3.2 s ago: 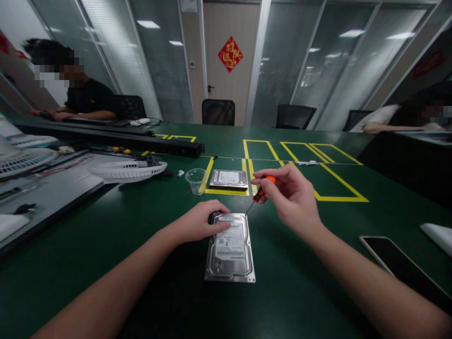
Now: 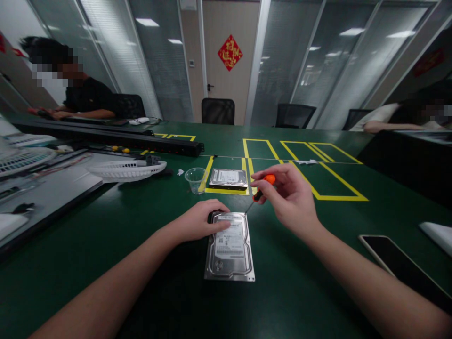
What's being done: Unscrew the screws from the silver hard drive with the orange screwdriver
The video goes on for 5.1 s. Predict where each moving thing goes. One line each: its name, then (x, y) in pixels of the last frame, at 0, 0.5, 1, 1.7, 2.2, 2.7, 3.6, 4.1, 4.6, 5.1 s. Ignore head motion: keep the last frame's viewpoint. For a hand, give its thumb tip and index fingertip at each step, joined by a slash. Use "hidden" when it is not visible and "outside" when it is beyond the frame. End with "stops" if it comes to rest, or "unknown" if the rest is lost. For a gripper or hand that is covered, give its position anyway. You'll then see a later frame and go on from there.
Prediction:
right hand: (259, 182)/(263, 178) (260, 180)/(263, 177) (263, 179)/(260, 175) (264, 177)/(262, 174) (267, 177)/(257, 173) (261, 179)/(259, 176) (267, 177)/(257, 174) (263, 180)/(258, 175) (259, 181)/(263, 176) (263, 179)/(262, 176)

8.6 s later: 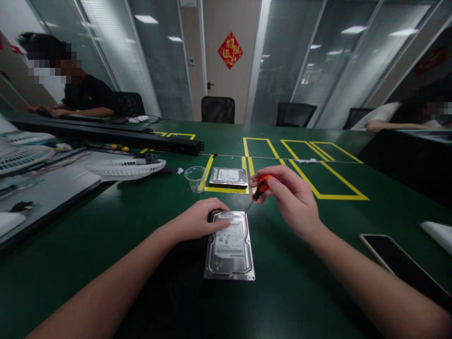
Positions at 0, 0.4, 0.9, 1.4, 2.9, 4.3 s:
right hand: (265, 178)/(258, 176) (261, 180)/(263, 177) (264, 178)/(260, 174) (262, 182)/(254, 175) (256, 183)/(259, 176) (260, 181)/(261, 178)

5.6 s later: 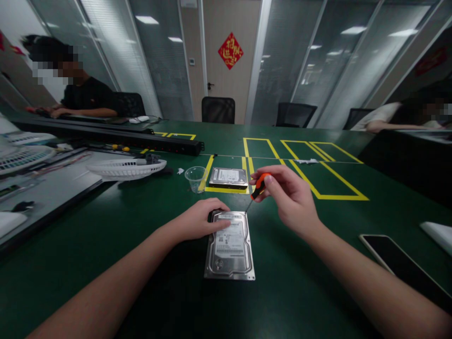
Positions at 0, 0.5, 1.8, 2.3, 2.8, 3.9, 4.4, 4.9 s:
right hand: (264, 178)/(257, 175) (260, 182)/(259, 179) (265, 180)/(256, 175) (260, 183)/(258, 178) (259, 182)/(259, 179) (261, 182)/(259, 179) (254, 189)/(262, 184) (268, 178)/(256, 174)

